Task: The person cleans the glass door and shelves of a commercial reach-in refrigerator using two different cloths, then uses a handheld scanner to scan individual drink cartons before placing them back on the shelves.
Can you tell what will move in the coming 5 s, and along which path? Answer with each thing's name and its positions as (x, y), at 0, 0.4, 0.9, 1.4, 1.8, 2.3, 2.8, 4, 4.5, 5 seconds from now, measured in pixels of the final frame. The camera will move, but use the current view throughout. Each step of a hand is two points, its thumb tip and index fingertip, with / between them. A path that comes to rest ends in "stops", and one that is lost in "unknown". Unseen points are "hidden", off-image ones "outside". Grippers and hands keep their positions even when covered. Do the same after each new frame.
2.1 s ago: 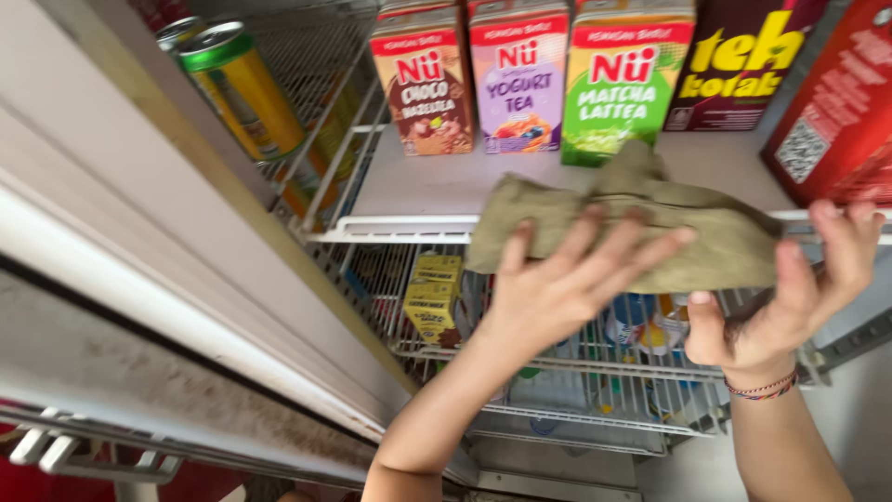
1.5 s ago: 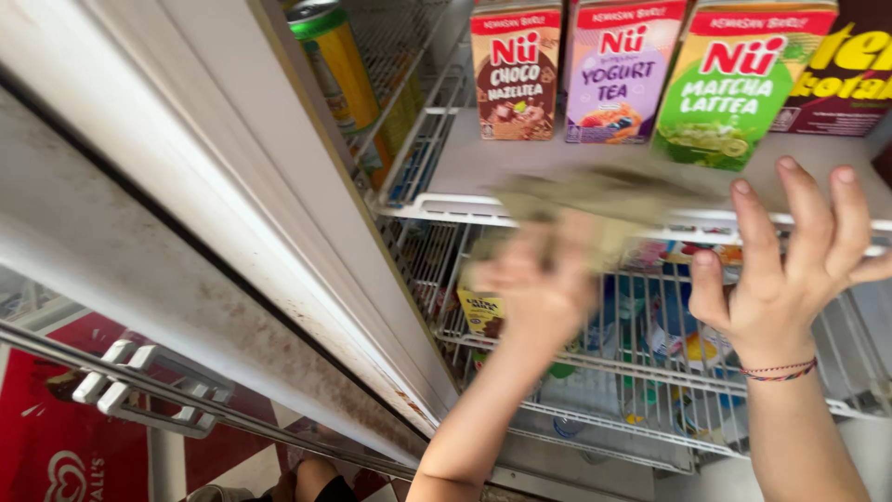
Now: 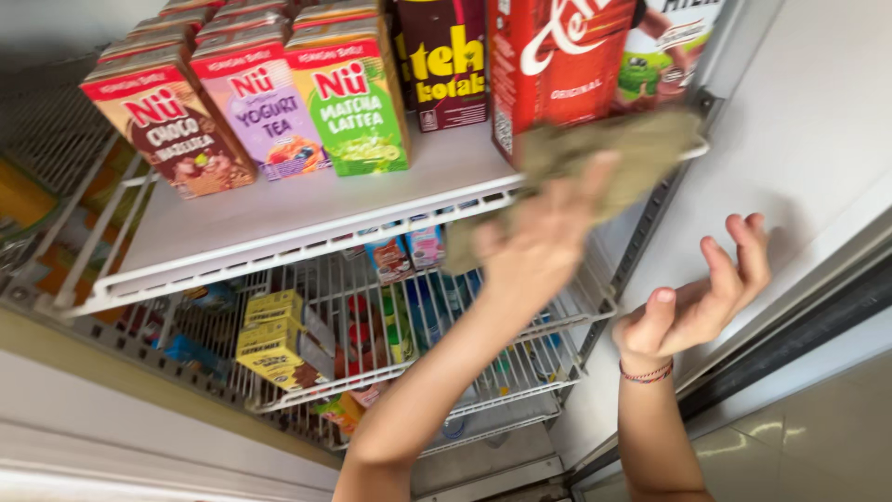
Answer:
olive green cloth: (592, 170) (754, 244) outside (870, 105) outside outside outside hidden hidden hidden
left hand: (544, 212)/(594, 161) (776, 302)/(728, 229) outside (835, 268)/(820, 151) outside outside outside unknown
right hand: (666, 286)/(709, 238) (792, 392)/(838, 347) (819, 382)/(858, 351) (802, 186)/(840, 101) outside outside outside unknown

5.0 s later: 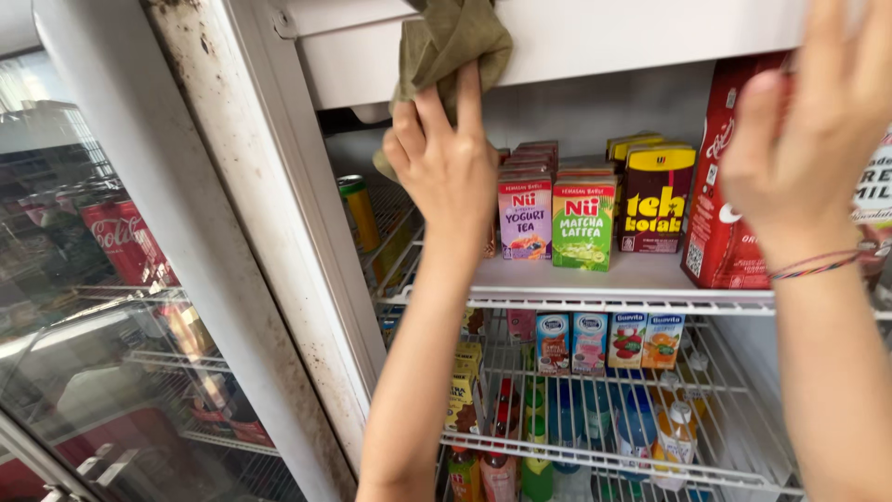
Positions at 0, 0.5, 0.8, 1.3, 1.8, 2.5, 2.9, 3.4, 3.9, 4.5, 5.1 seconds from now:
olive green cloth: (446, 59) (357, 37) (237, 95) (268, 278) (292, 265) (354, 346) (434, 459) (465, 499) (566, 379) (667, 395) (857, 497)
left hand: (459, 121)/(468, 60) (392, 60)/outside (263, 95)/(240, 64) (322, 303)/(328, 267) (316, 265)/(323, 245) (395, 375)/(393, 342) (454, 484)/(453, 458) outside (568, 405)/(573, 381) (671, 423)/(691, 399) outside/(840, 476)
right hand: (760, 69)/outside (567, 81)/outside (437, 117)/(447, 23) (345, 272)/(321, 221) (368, 291)/(360, 254) (395, 373)/(400, 326) (459, 498)/(457, 443) outside/(522, 470) (678, 416)/(675, 401) (743, 430)/(748, 415) outside

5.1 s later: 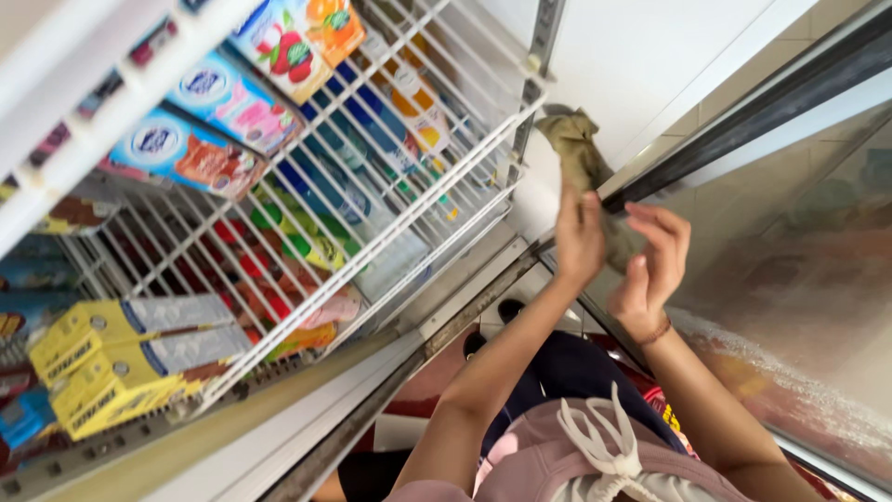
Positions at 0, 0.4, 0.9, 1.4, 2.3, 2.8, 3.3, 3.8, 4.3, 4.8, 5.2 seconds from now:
olive green cloth: (585, 174) outside (644, 104) (617, 108) (583, 105) (573, 156) (610, 100) (469, 211) (487, 164) (432, 214) (436, 202)
left hand: (591, 192)/(566, 156) outside (681, 160)/(678, 118) (654, 150)/(650, 127) (625, 134)/(593, 106) (599, 179)/(591, 157) (626, 139)/(630, 115) (488, 244)/(487, 213) (508, 167)/(511, 139) (445, 226)/(444, 198) (451, 218)/(462, 188)
right hand: (638, 254)/(631, 219) (712, 260)/(703, 222) (724, 243)/(719, 207) (673, 257)/(676, 231) (642, 279)/(639, 260) (639, 276)/(636, 258) (634, 279)/(629, 261) (576, 257)/(569, 240) (541, 250)/(529, 233) (495, 241)/(482, 229) (469, 233)/(455, 223)

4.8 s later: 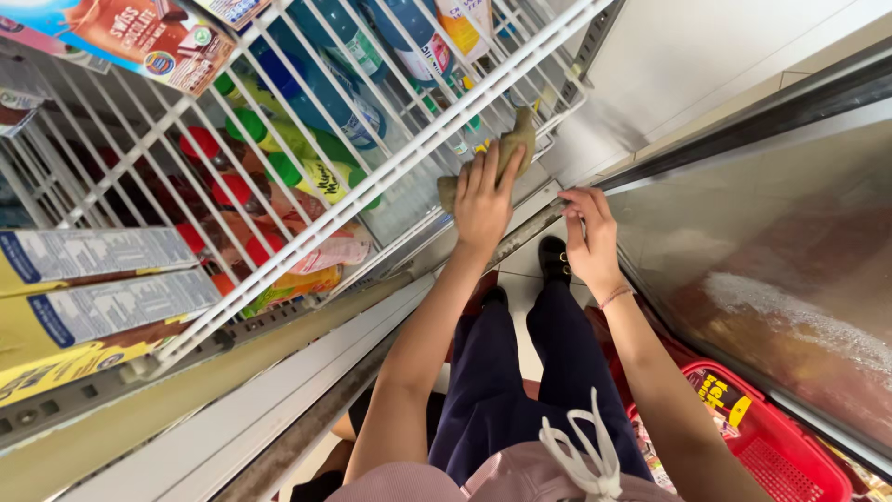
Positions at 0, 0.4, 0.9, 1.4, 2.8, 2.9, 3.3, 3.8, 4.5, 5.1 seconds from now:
olive green cloth: (495, 160) (494, 149) (377, 260) (303, 329) (743, 432) (791, 445) (796, 448) outside outside outside
red and white checkered cloth: (728, 441) (728, 441) (728, 441) (728, 441) (728, 441) (728, 441) (813, 446) (810, 471) outside outside
left hand: (506, 178)/(517, 143) (512, 167)/(540, 133) (402, 252)/(412, 227) (340, 308)/(339, 273) (701, 373)/(723, 350) (736, 391)/(753, 364) (747, 394)/(749, 375) (834, 446)/(855, 408) outside outside
right hand: (575, 212)/(562, 194) (543, 197)/(530, 181) (479, 228)/(464, 214) (385, 281)/(360, 241) (795, 489)/(818, 463) outside/(849, 485) (851, 492)/outside outside outside outside

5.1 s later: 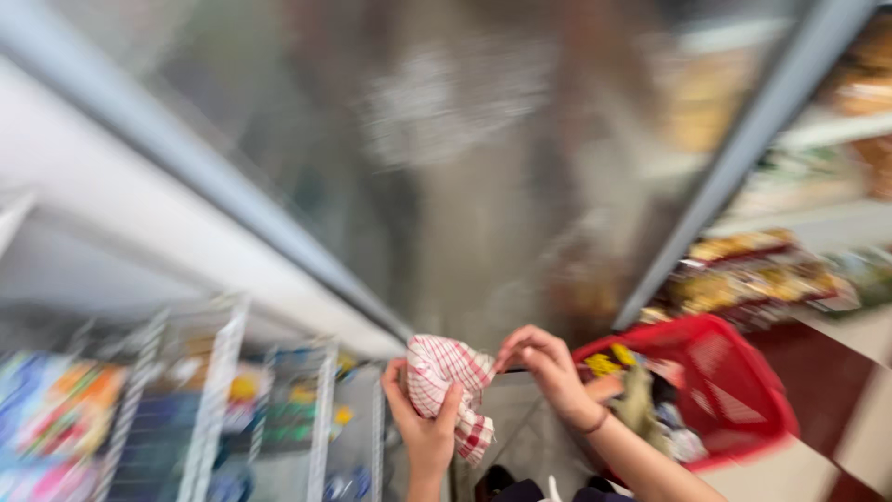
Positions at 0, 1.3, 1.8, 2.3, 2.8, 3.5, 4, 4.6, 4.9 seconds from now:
red and white checkered cloth: (450, 386) outside outside hidden hidden hidden hidden hidden outside
left hand: (456, 385)/(410, 360) outside outside unknown
right hand: (525, 354)/(506, 355) outside outside outside outside outside outside outside outside

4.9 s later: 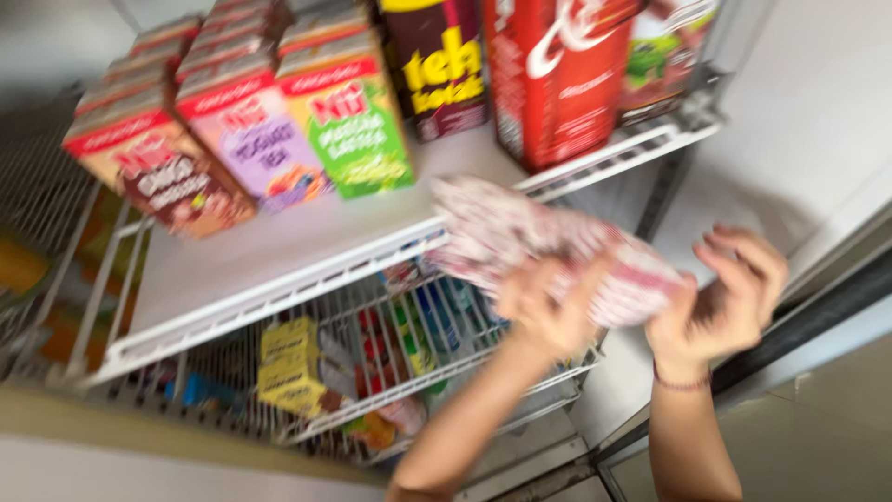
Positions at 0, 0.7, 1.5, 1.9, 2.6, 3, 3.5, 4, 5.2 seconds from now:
red and white checkered cloth: (551, 254) outside hidden hidden hidden hidden hidden hidden outside
left hand: (599, 276)/(597, 245) outside unknown
right hand: (684, 265)/(704, 244) outside outside unknown

